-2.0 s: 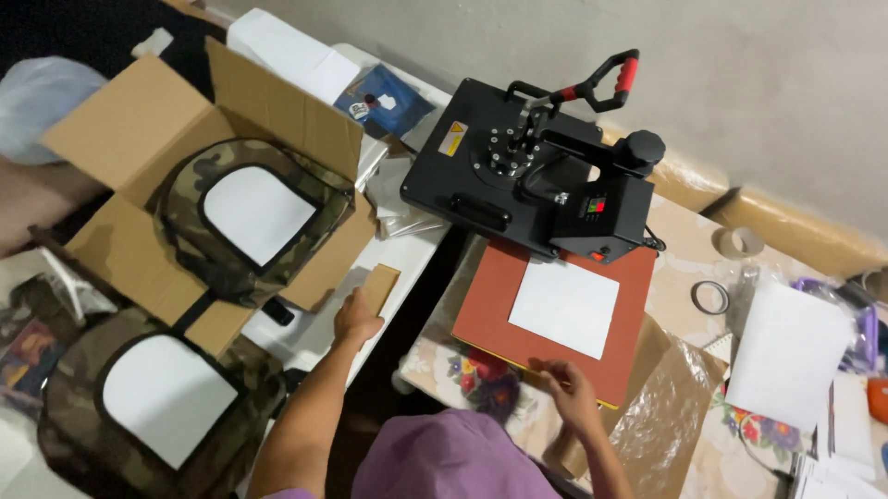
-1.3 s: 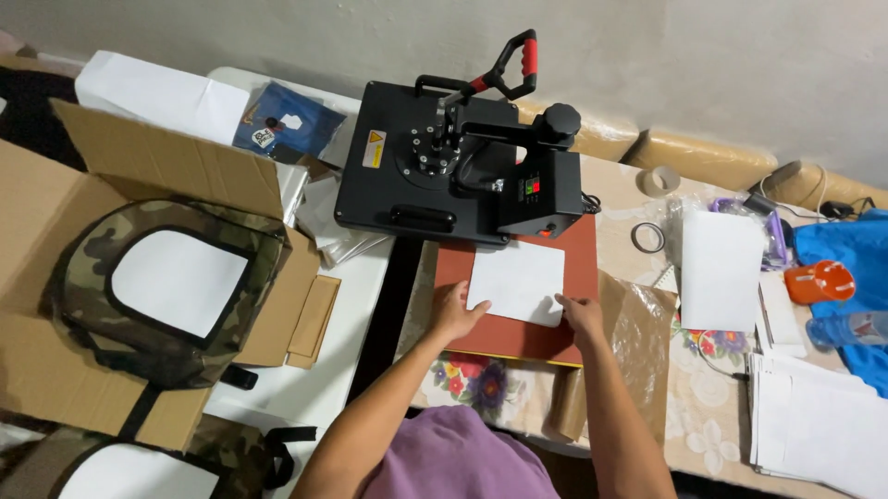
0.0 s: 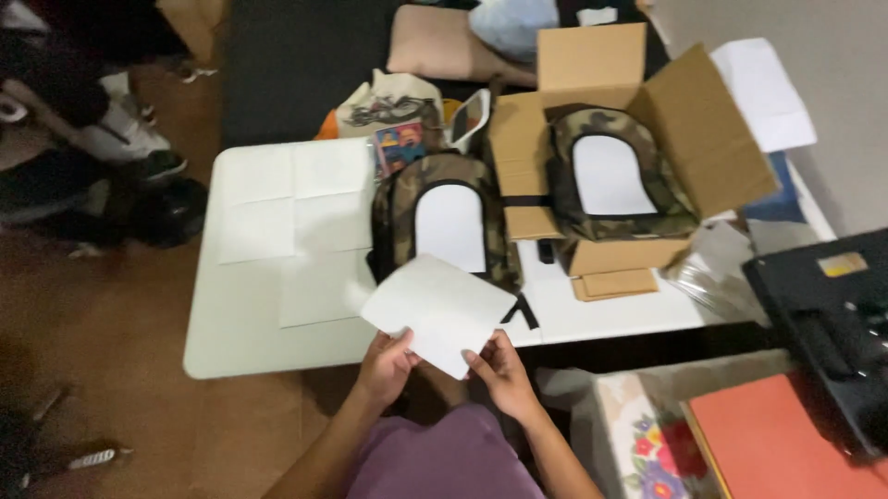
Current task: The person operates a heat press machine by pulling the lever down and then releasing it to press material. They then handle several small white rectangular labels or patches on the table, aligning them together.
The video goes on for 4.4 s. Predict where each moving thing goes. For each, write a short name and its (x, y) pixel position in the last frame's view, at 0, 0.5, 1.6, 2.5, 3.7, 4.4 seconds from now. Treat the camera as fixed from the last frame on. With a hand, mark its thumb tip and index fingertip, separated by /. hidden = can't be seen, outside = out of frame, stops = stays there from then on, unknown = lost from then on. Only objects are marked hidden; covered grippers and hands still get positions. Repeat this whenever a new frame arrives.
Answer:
white square sheet: (437, 312) (182, 295) (220, 258) hidden hidden hidden
black heat press swing head with red lever: (839, 333) (839, 333) (839, 333) (820, 297) (798, 427) (800, 439)
left hand: (411, 332)/(410, 320) (193, 317)/(179, 313) (343, 357)/(331, 354) (743, 321)/(786, 295) (817, 491)/(842, 461) (761, 379)/(771, 336)
right hand: (467, 354)/(477, 349) (364, 376)/(372, 366) (446, 442)/(454, 439) outside outside outside

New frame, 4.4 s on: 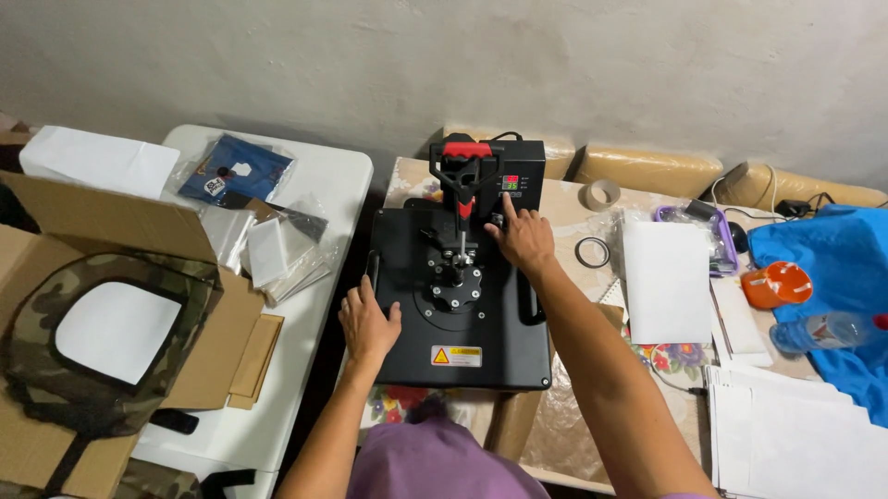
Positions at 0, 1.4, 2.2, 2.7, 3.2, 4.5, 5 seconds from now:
left hand: (395, 305)/(364, 277) (518, 149)/(498, 150) stops

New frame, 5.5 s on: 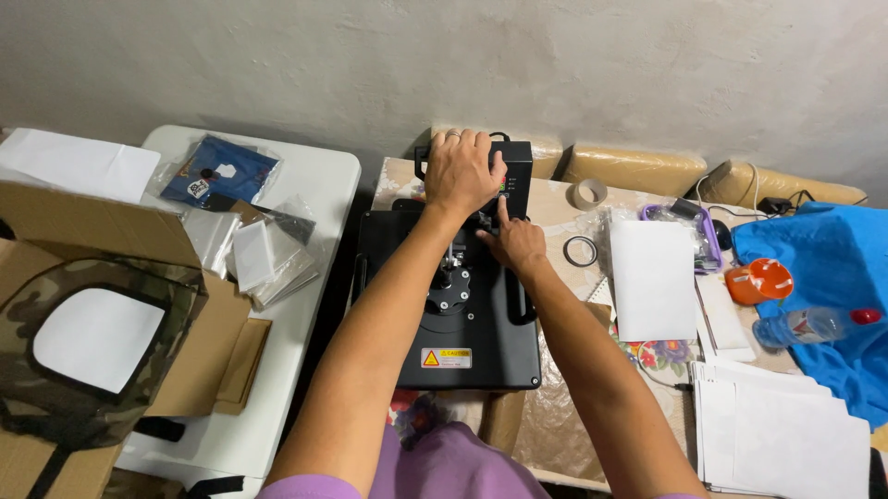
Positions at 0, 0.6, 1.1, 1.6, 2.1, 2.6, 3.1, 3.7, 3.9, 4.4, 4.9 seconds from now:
black heat press swing head with red lever: (451, 281) (451, 281) (451, 281) (451, 281) (451, 281) (433, 281) (372, 259) (353, 197) stops
glossy brown protective sheet: (548, 408) (548, 408) (548, 408) (548, 408) (548, 408) (548, 408) (548, 408) (548, 408) (548, 408) (548, 408) (648, 421)
left hand: (500, 155)/(483, 152) (499, 156)/(482, 154) (497, 157)/(481, 153) (497, 157)/(481, 153) (498, 158)/(481, 153) (515, 316)/(499, 300) (420, 322)/(422, 310) (322, 259)/(303, 242) (389, 322)/(384, 312) (496, 441)/(475, 416) (530, 444)/(493, 426)
right hand: (477, 233)/(502, 199) (478, 235)/(501, 200) (479, 234)/(501, 200) (485, 232)/(504, 199) (511, 272)/(537, 251) (503, 318)/(523, 297) (410, 394)/(420, 337) (578, 416)/(608, 415) (578, 421)/(616, 433) (584, 426)/(613, 425) (582, 438)/(585, 426)

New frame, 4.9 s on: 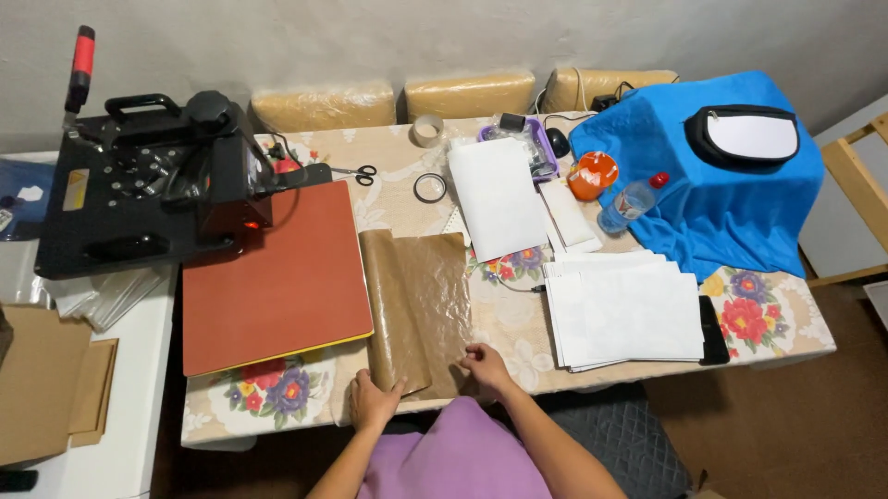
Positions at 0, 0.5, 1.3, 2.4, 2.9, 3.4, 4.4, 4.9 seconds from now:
glossy brown protective sheet: (419, 313) (420, 312) (432, 308) (420, 292) stops
white rectangular padded piece: (568, 212) (568, 212) (568, 212) (557, 211) (561, 210) (591, 184) (448, 328) (439, 336)
small stack of white rectangular papers: (569, 238) (569, 238) (569, 238) (558, 231) (559, 232) (585, 210) (440, 367) (431, 361)
left hand: (404, 378)/(370, 373) (385, 381)/(355, 369) (452, 346)/(435, 334) (442, 380)/(430, 377) (450, 383)/(440, 383) (458, 358)/(451, 359) (448, 334)/(420, 330) (431, 340)/(403, 324)
right hand: (459, 359)/(465, 348) (530, 383)/(538, 376) (637, 345)/(665, 360) (555, 226)/(591, 215) (560, 221)/(567, 213) (592, 200)/(602, 187) (422, 365)/(458, 311) (414, 357)/(444, 314)

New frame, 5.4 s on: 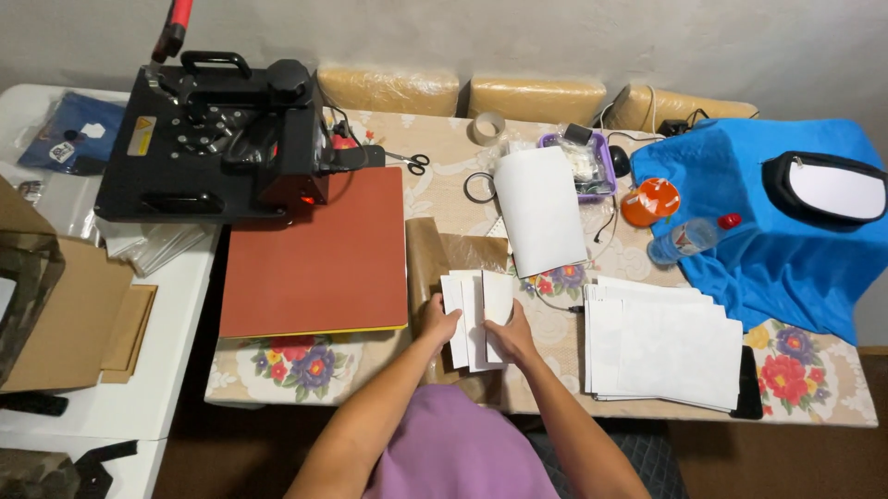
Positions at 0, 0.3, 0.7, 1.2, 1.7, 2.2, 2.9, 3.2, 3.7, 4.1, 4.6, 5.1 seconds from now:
glossy brown protective sheet: (455, 266) (455, 266) (455, 266) (455, 266) (455, 266) (455, 266) (438, 307) (447, 313) (457, 321) (460, 304) (429, 267) (402, 315)
white rectangular padded piece: (498, 308) (515, 301) (460, 303) (360, 283) (311, 285) (323, 270) (318, 254) stops
small stack of white rectangular papers: (468, 322) (481, 312) stops
left hand: (464, 310)/(441, 292) (479, 311)/(462, 300) (444, 301)/(440, 296) (353, 286)/(351, 279) (307, 290)/(300, 282) (299, 279)/(289, 280) (291, 288)/(274, 295) (337, 337)/(331, 339) (396, 364)/(393, 359) (436, 348)/(428, 337) (411, 280)/(424, 286) (363, 339)/(380, 312)
right hand: (478, 321)/(507, 296) (494, 314)/(525, 284) (457, 316)/(474, 292) (368, 330)/(377, 306) (340, 317)/(355, 295) (369, 269)/(383, 255) (393, 286)/(411, 265) (414, 330)/(433, 329) (425, 341)/(432, 343) (465, 337)/(467, 329) (381, 345)/(386, 338) (447, 318)/(446, 292)

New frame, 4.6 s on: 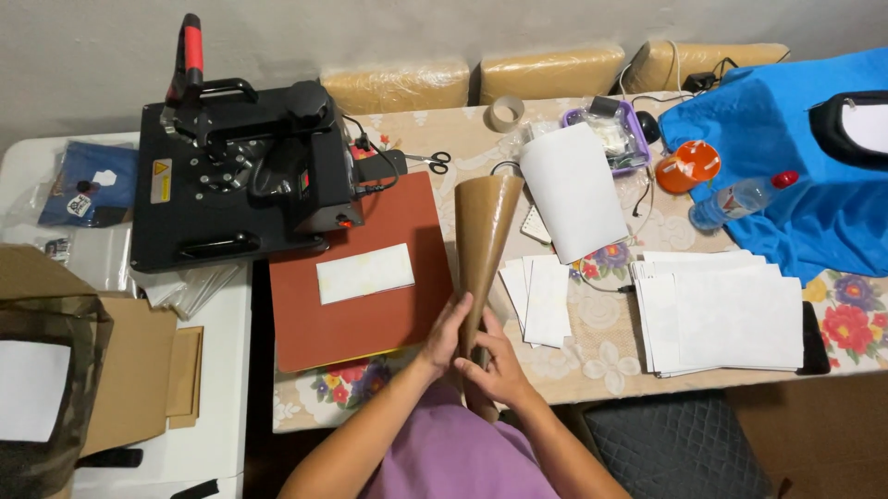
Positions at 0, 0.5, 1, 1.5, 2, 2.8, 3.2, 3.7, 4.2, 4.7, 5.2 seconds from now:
glossy brown protective sheet: (481, 270) (457, 319) (355, 344) (323, 395) (344, 388) (376, 310) (375, 279) (360, 281) (350, 282) stops
left hand: (466, 287)/(475, 288) (424, 352)/(434, 321) (326, 369)/(361, 356) (254, 401)/(286, 386) (244, 402)/(262, 393) (289, 316)/(293, 313) (290, 304)/(277, 291) (288, 327)/(261, 316) (291, 364)/(252, 344) (359, 408)/(352, 387) (460, 408)/(457, 399)
right hand: (452, 360)/(455, 352) (508, 320)/(500, 292) (245, 488)/(228, 444) (400, 383)/(435, 369) (406, 377)/(407, 371) (444, 289)/(445, 282) (447, 265)/(457, 257) (436, 288)/(459, 269) (431, 333)/(461, 305) (454, 395)/(473, 370) (519, 329)/(565, 310)

